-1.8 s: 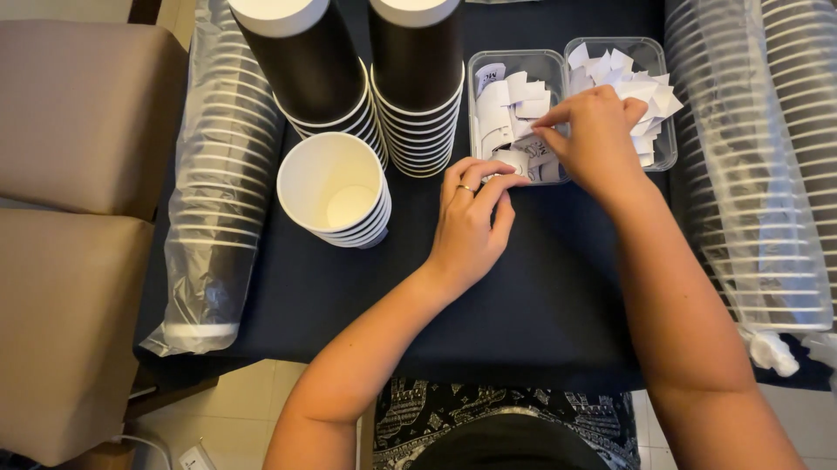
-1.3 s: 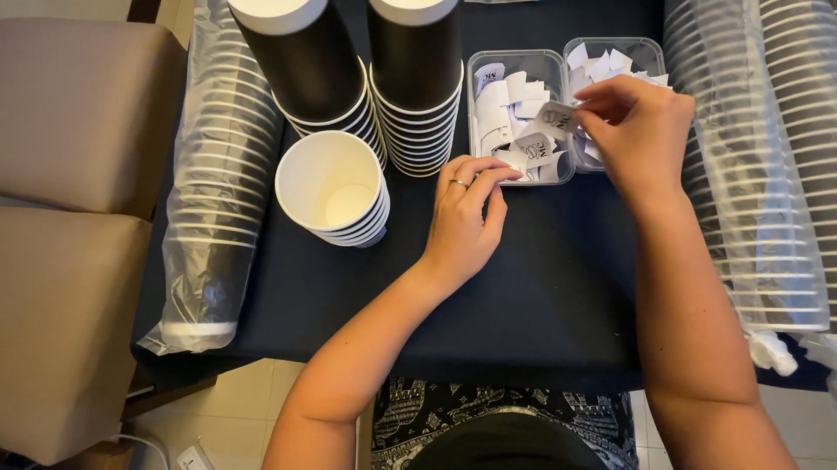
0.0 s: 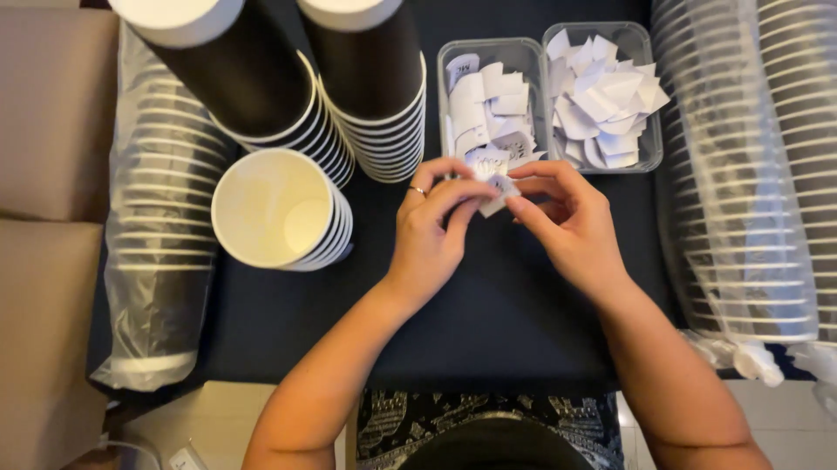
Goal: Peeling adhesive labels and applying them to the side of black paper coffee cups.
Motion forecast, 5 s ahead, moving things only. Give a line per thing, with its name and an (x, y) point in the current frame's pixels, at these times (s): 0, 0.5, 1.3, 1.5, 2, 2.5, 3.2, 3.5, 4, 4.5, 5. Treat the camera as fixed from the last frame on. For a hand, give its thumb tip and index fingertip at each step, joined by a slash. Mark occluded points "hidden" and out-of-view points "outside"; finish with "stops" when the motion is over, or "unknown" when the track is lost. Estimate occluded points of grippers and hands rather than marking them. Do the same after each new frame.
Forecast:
white MC logo label: (498, 195) (502, 209) (487, 191) (484, 193) (481, 193) (482, 193) (482, 193) (482, 193) (482, 193) (491, 198) (477, 167)
left hand: (476, 198)/(496, 195) (493, 204)/(508, 203) (495, 202)/(495, 179) (503, 205)/(493, 181) (502, 207)/(486, 181) (502, 208)/(486, 181) (502, 209)/(488, 182) (503, 210)/(489, 182) (504, 211)/(490, 183) (503, 209)/(496, 197) (453, 183)/(456, 178)
right hand: (509, 203)/(512, 176) (508, 203)/(511, 192) (514, 199)/(512, 195) (512, 202)/(509, 199) (514, 206)/(509, 205) (514, 206)/(509, 207) (517, 205)/(510, 210) (516, 205)/(509, 209) (516, 205)/(509, 209) (508, 211)/(506, 213) (621, 138)/(613, 141)

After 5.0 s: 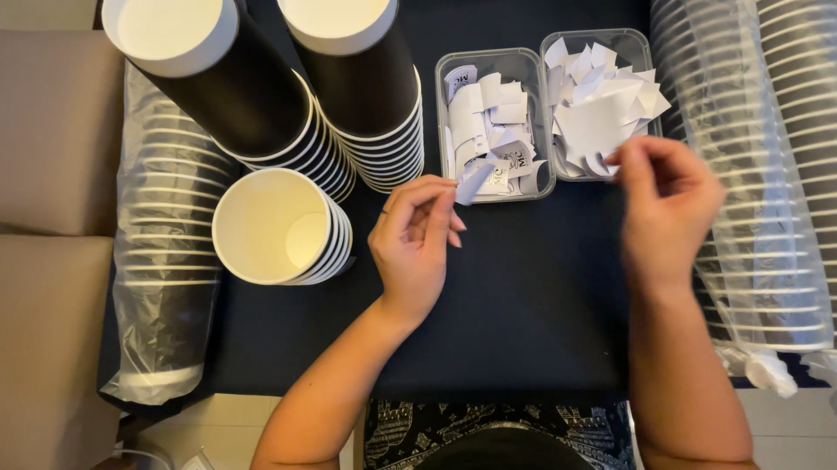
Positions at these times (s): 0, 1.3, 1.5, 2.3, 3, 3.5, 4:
white MC logo label: (473, 181) (556, 155) (567, 152) hidden hidden hidden (661, 214)
black paper cup: (354, 59) (354, 59) (354, 59) (354, 59) (419, 39) (691, 58) (499, 188)
black paper cup: hidden hidden hidden hidden (387, 133) (390, 69) (390, 69)
left hand: (450, 198)/(453, 193) (464, 214)/(466, 196) (447, 208)/(451, 187) (439, 204)/(393, 183) (444, 145)/(340, 100) (455, 203)/(344, 167) (489, 195)/(496, 161)
right hand: (621, 148)/(613, 151) (577, 170)/(584, 170) (587, 163)/(593, 165) (352, 101)/outside (341, 85)/outside (623, 108)/outside (537, 267)/(599, 207)

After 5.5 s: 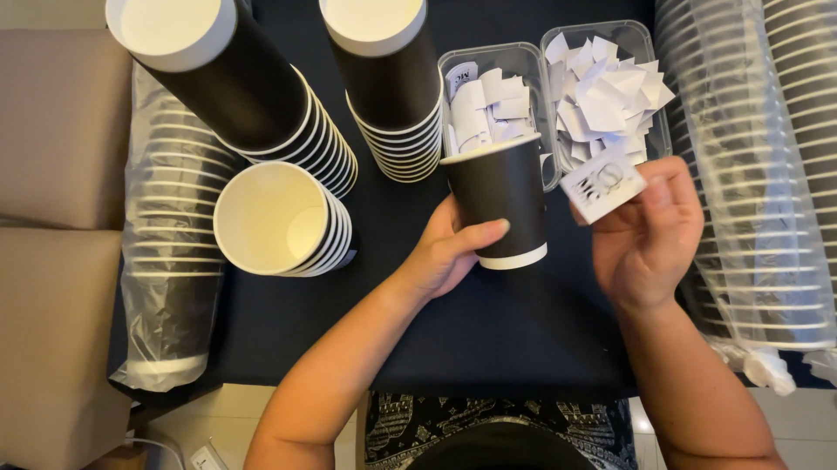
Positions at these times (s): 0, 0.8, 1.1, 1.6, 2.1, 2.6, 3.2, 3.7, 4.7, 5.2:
white MC logo label: (603, 185) (525, 243) (521, 236) (523, 234) (518, 231) (532, 239) (527, 255) hidden hidden hidden
black paper cup: (498, 201) (513, 222) (511, 224) (511, 226) (515, 225) (522, 228) (526, 230) (537, 165) (258, 215) (258, 215)
white MC logo label: hidden hidden hidden hidden hidden hidden hidden hidden (515, 146) (519, 168)
left hand: (500, 228)/(512, 180) (485, 199)/(499, 167) (495, 213)/(497, 174) (515, 223)/(505, 179) (483, 198)/(503, 174) (485, 209)/(488, 174) (495, 227)/(497, 172) (472, 227)/(493, 193) (464, 197)/(491, 188) (495, 205)/(498, 182)
right hand: (657, 184)/(630, 192) (553, 224)/(555, 241) (547, 222)/(549, 240) (540, 220)/(553, 233) (516, 235)/(574, 243) (497, 245)/(555, 248) (559, 242)/(619, 165) (513, 244)/(697, 128) (527, 143)/(530, 137) (539, 153)/(547, 146)

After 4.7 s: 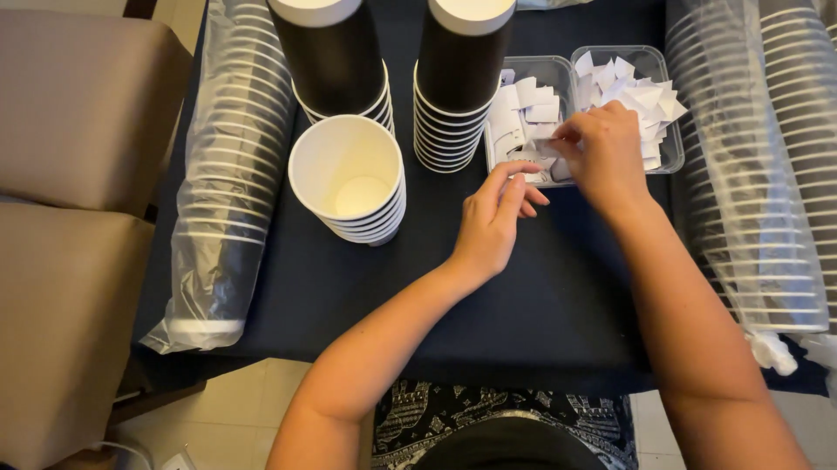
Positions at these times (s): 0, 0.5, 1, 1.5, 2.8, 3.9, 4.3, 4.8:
white MC logo label: (545, 146) (565, 156) (543, 177) (535, 179) (537, 180) (554, 174) (556, 180) (563, 177)
left hand: (515, 178)/(538, 172) (544, 185)/(549, 164) (544, 187)/(542, 171) (559, 189)/(551, 172) (559, 188)/(551, 168) (558, 186)/(557, 180) (553, 175)/(551, 177) (560, 190)/(559, 177)
right hand: (556, 145)/(561, 139) (580, 146)/(587, 140) (559, 194)/(564, 183) (558, 201)/(559, 194) (565, 199)/(564, 196) (565, 193)/(567, 195) (570, 191)/(570, 192) (571, 192)/(573, 191)

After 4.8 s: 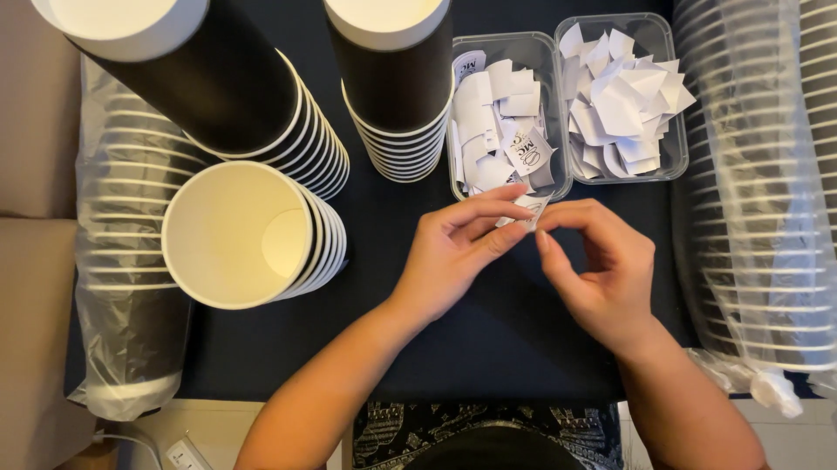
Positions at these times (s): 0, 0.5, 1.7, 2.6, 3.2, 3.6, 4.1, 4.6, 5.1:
white MC logo label: (527, 211) (528, 222) (501, 218) (501, 217) (501, 218) (501, 217) (501, 218) (517, 214) (507, 202)
left hand: (524, 229)/(523, 209) (526, 236)/(530, 210) (527, 230)/(518, 201) (525, 231)/(516, 200) (526, 229)/(517, 200) (527, 230)/(518, 200) (526, 230)/(518, 199) (533, 238)/(528, 219) (473, 205)/(475, 204)
right hand: (536, 232)/(539, 229) (550, 217)/(553, 210) (535, 235)/(531, 236) (533, 233)/(529, 233) (534, 231)/(528, 231) (535, 232)/(528, 230) (533, 231)/(528, 231) (536, 230)/(537, 231) (605, 191)/(601, 194)

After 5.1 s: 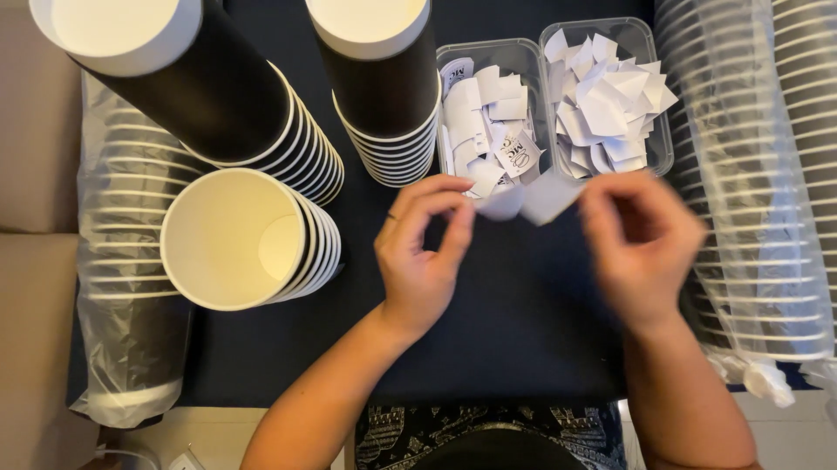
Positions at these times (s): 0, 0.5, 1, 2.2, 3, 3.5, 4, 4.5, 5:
white MC logo label: (497, 202) (506, 233) (516, 265) hidden (573, 313) (619, 171) (601, 227) (566, 204) hidden
black paper cup: (379, 61) (379, 61) (379, 61) (682, 17) (510, 188) (500, 215) (495, 207) (488, 227) (505, 235)
white label backing paper: (551, 196) (608, 126) (608, 126) hidden hidden hidden hidden hidden hidden
left hand: (464, 207)/(467, 206) (456, 221)/(462, 218) (470, 292)/(481, 266) (430, 175)/(318, 117) (488, 229)/(491, 176) (491, 254)/(488, 182) (518, 248)/(495, 186) (470, 263)/(495, 192) (482, 277)/(503, 203)
right hand: (593, 189)/(589, 193) (621, 160)/(591, 165) (534, 235)/(532, 243) (654, 167)/outside (487, 266)/(561, 241) (574, 230)/(650, 187) (608, 216)/(622, 217) (566, 219)/(584, 179) (554, 229)/(574, 159)

